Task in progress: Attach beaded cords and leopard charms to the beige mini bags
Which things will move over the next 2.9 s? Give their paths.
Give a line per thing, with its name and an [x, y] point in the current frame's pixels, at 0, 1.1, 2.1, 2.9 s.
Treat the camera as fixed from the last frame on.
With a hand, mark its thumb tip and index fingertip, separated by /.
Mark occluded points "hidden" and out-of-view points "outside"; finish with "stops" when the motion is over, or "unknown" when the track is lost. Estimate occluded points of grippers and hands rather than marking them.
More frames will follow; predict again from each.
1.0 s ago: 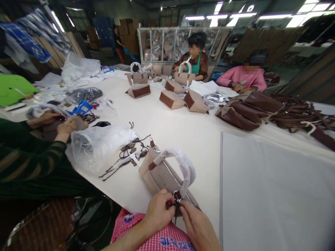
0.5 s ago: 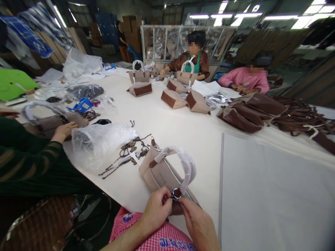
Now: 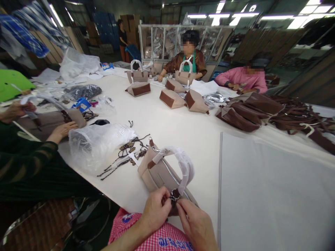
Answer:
left hand: [168, 201]/[169, 203] [164, 191]/[161, 195] [171, 193]/[172, 198] [171, 191]/[171, 189]
right hand: [181, 205]/[177, 211] [188, 206]/[189, 215] [182, 190]/[182, 198] [178, 190]/[176, 197]

